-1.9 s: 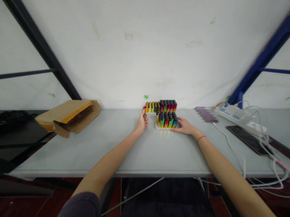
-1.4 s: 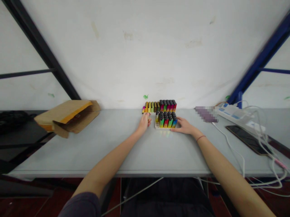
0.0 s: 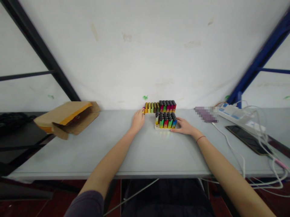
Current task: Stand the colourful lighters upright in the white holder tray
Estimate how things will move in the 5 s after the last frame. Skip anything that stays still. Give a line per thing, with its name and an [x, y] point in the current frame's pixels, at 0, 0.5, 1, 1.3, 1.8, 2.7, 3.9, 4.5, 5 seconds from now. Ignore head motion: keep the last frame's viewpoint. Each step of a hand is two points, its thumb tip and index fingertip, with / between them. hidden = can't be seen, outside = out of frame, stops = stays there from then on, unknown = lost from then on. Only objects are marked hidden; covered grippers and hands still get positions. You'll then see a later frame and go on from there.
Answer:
purple and yellow lighter: [143, 110] [139, 115] [138, 117] [139, 115] [140, 116] [143, 118] [156, 120] stops
left hand: [143, 114]/[146, 110] [140, 115]/[139, 117] [138, 117]/[136, 119] [138, 113]/[141, 116] unknown

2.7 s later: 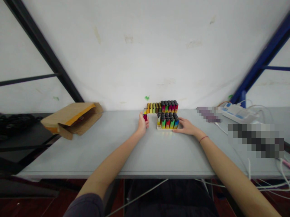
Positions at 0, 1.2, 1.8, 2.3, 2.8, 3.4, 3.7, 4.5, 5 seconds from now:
purple and yellow lighter: [145, 118] [158, 120] stops
yellow gradient lighter: [145, 112] [145, 112] [145, 112] [145, 113] [140, 117] [146, 115] [145, 119] [144, 118] [149, 117]
left hand: [143, 110]/[146, 119] [159, 120]/[159, 119] [160, 122]/[160, 119] [145, 117]/[146, 112] [143, 117]/[140, 119] [148, 111]/[146, 114] [142, 110]/[146, 118] [142, 111]/[144, 120] [149, 111]/[149, 115]

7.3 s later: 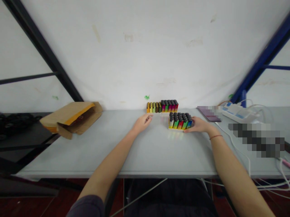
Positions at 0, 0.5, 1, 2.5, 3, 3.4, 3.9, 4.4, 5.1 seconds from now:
white holder tray with lighters: [180, 122] [191, 113] hidden [186, 107] [186, 107] [188, 109] [193, 117] [165, 126] [165, 126]
left hand: [151, 118]/[153, 117] [152, 122]/[154, 123] [154, 124]/[155, 126] [159, 125]/[157, 120] [159, 125]/[157, 120] [159, 125]/[157, 120] [159, 126]/[157, 120] [162, 133]/[161, 118] [156, 128]/[156, 117]
right hand: [184, 132]/[186, 124] [194, 119]/[197, 115] unknown

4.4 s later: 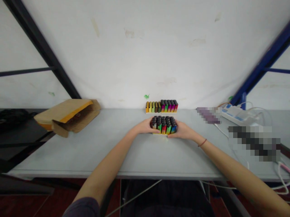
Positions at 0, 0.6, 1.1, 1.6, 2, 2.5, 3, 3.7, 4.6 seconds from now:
bunch of purple and yellow lighters: [155, 124] [152, 123] [152, 122] [152, 122] [152, 122] [137, 119] [136, 119] [138, 114] [139, 115]
left hand: [161, 133]/[160, 118] [155, 128]/[155, 117] [155, 124]/[155, 116] [155, 123]/[154, 117] [155, 124]/[154, 118] [141, 117]/[139, 118] [143, 112]/[136, 112] [143, 117]/[141, 113] [140, 110]/[141, 109]

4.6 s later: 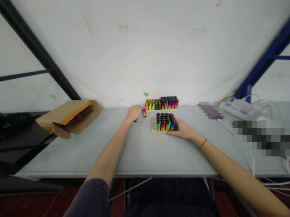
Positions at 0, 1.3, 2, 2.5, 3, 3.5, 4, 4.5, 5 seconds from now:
left hand: [140, 108]/[141, 107] [143, 115]/[143, 110] [139, 112]/[138, 109] [136, 113]/[138, 111] [157, 127]/[157, 113] [161, 126]/[161, 112] [159, 124]/[158, 117] [161, 125]/[158, 119] [160, 120]/[155, 116]

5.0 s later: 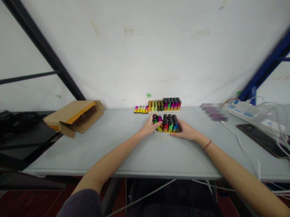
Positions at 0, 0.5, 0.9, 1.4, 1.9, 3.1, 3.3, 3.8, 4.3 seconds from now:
bunch of green and purple lighters: [158, 122] [151, 118] [141, 120] [140, 120] [140, 121] [142, 119] stops
left hand: [162, 122]/[157, 117] [154, 111]/[151, 114] [146, 119]/[141, 114] [144, 115]/[139, 113] [141, 115]/[141, 112] [146, 122]/[147, 117] [147, 120]/[147, 114] stops

